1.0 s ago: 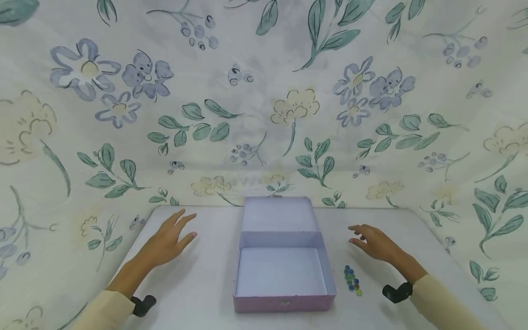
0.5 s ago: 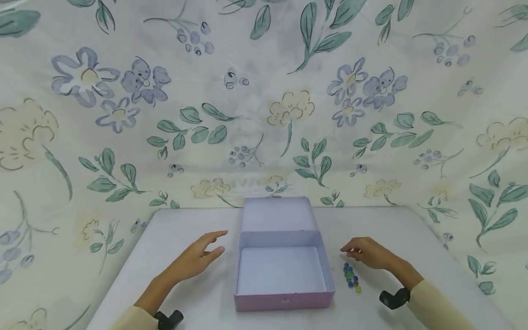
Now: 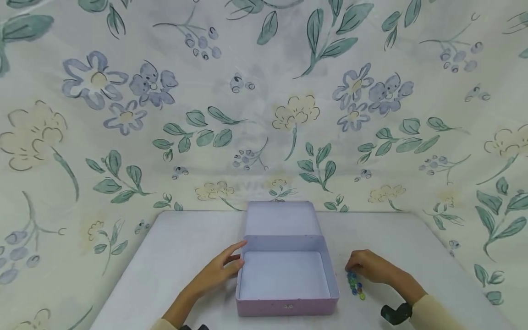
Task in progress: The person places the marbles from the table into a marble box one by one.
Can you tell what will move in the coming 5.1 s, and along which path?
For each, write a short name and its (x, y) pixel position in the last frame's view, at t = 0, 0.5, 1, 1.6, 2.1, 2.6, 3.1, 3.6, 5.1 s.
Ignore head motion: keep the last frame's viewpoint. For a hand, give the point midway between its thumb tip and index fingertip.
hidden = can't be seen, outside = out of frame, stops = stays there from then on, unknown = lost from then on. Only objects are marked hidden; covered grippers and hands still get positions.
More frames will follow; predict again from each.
blue glass marble: (350, 271) (345, 264) (322, 237) (276, 237) (262, 251) (259, 258) (269, 254) stops
teal glass marble: (350, 276) (350, 276) (350, 276) (350, 276) (350, 276) (350, 276) (350, 276) (350, 276) (336, 246)
right hand: (333, 270) (331, 264) (309, 238) (267, 242) (254, 259) (251, 265) (263, 246) (325, 243) (322, 246)

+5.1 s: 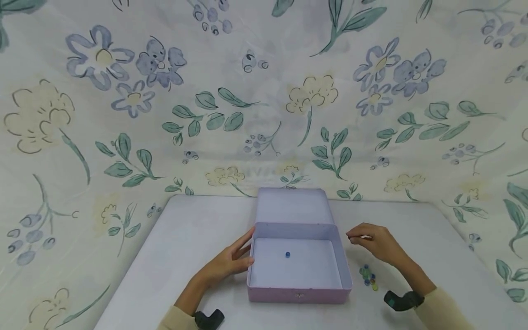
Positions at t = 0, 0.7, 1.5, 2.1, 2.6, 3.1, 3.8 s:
teal glass marble: (349, 237) (302, 225) (279, 245) (280, 254) (280, 254) (287, 251) (287, 251)
right hand: (335, 237) (290, 226) (266, 246) (266, 253) (266, 254) (277, 232) (330, 236)

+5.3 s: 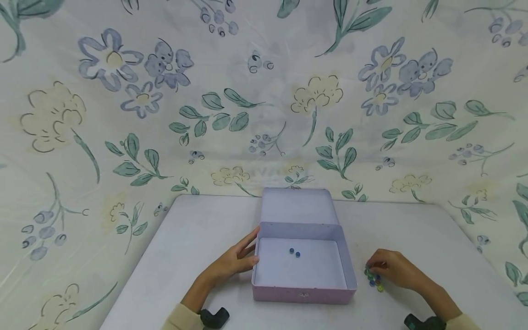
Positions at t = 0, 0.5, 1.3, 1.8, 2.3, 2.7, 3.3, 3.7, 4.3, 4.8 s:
blue glass marble: (369, 267) (368, 265) (365, 260) (365, 250) (342, 226) (313, 224) (298, 239) (297, 243) stops
right hand: (353, 268) (353, 266) (350, 262) (350, 251) (331, 227) (300, 225) (284, 240) (282, 245) stops

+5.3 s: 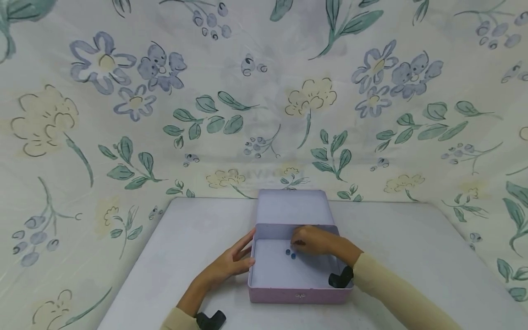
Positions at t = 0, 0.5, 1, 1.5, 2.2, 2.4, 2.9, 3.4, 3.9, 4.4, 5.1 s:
green glass marble: (359, 267) (359, 267) (359, 267) (357, 267) (357, 254) (356, 249) (339, 238) (313, 234) (296, 237) (292, 247) (293, 248)
right hand: (279, 247) (300, 237) (340, 251) (341, 268) (344, 255) (342, 249) (325, 238) (299, 236) (282, 238) (278, 246) (279, 249)

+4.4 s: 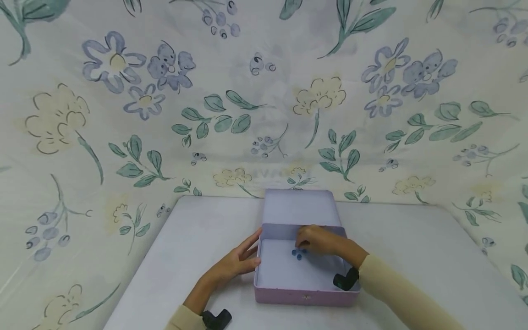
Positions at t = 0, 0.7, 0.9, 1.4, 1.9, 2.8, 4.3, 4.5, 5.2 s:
green glass marble: (375, 272) (375, 272) (375, 272) (375, 272) (375, 272) (372, 269) (362, 250) (355, 245) (320, 233)
right hand: (284, 246) (285, 249) (285, 249) (303, 235) (342, 242) (357, 269) (349, 252) (343, 247) (305, 234)

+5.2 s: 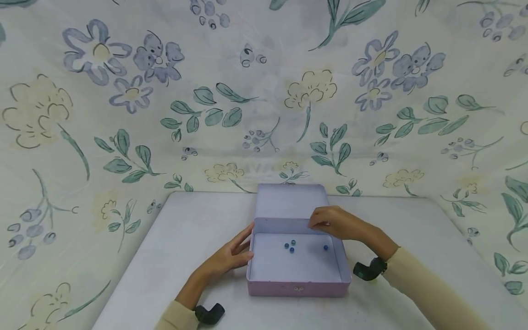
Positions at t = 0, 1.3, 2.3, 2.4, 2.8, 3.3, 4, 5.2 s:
green glass marble: (311, 226) (283, 243) (292, 245) stops
dark blue glass marble: (371, 270) (371, 270) (371, 270) (371, 270) (371, 270) (371, 270) (368, 269) (324, 230)
right hand: (297, 228) (270, 244) (279, 235) (287, 232) (329, 233) (352, 260) (352, 270) (310, 232)

